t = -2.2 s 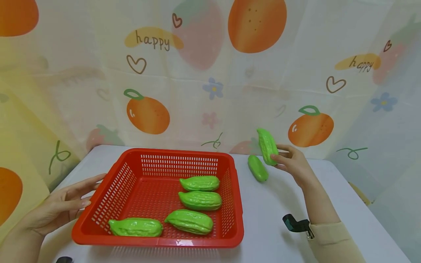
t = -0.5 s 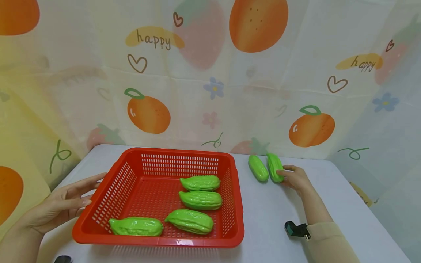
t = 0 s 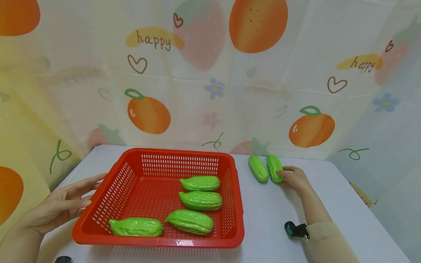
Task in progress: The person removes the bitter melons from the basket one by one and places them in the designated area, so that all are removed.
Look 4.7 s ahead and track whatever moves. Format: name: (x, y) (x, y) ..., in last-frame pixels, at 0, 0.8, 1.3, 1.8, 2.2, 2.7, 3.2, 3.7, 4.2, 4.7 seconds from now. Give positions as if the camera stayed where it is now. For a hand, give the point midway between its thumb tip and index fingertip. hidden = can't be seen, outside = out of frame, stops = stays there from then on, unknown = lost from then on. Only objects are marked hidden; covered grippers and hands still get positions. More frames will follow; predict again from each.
right hand: (276, 170) (276, 170) (278, 169) (281, 165) (279, 158) (271, 150) (260, 143) (245, 137) (222, 135) (196, 141)

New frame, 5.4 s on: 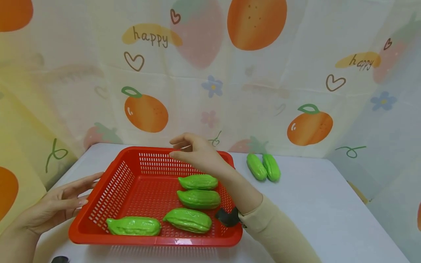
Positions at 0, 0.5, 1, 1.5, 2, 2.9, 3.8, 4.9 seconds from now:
right hand: (166, 150) (153, 160) (140, 175) (137, 190) (133, 199) (133, 215) (137, 224) (136, 220)

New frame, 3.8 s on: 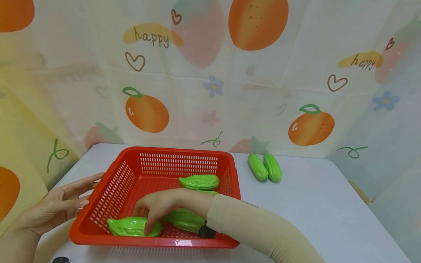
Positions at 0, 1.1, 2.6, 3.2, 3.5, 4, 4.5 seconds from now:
green bitter melon: (136, 226) (136, 224) (134, 203) (138, 189) (140, 185) (149, 174) (163, 160)
right hand: (137, 224) (137, 221) (135, 199) (139, 187) (141, 182) (150, 172) (164, 158)

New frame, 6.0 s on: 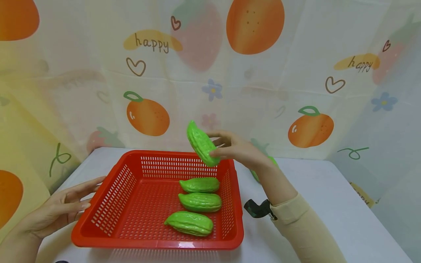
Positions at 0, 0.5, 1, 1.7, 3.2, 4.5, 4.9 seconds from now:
green bitter melon: (203, 145) (217, 144) (227, 146) (247, 148) (277, 153) (291, 167) (291, 170)
right hand: (203, 144) (216, 143) (228, 146) (247, 147) (275, 152) (290, 167) (291, 169)

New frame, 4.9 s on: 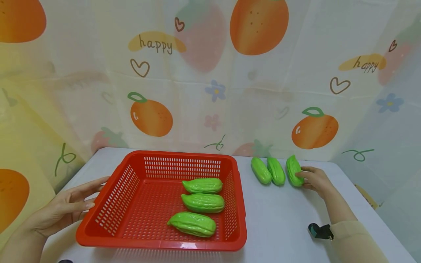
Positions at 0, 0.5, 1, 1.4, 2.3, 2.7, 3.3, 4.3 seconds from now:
right hand: (294, 171) (295, 171) (295, 172) (295, 172) (295, 172) (298, 170) (305, 162) (285, 149)

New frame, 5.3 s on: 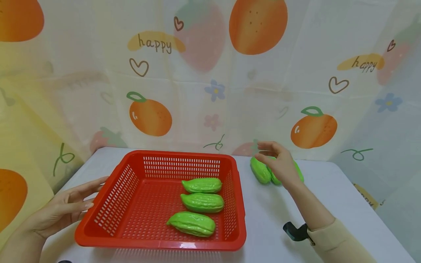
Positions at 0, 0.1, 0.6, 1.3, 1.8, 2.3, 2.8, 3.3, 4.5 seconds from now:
right hand: (252, 150) (248, 151) (231, 155) (213, 158) (202, 163) (194, 167) (192, 168) (192, 171) (195, 183)

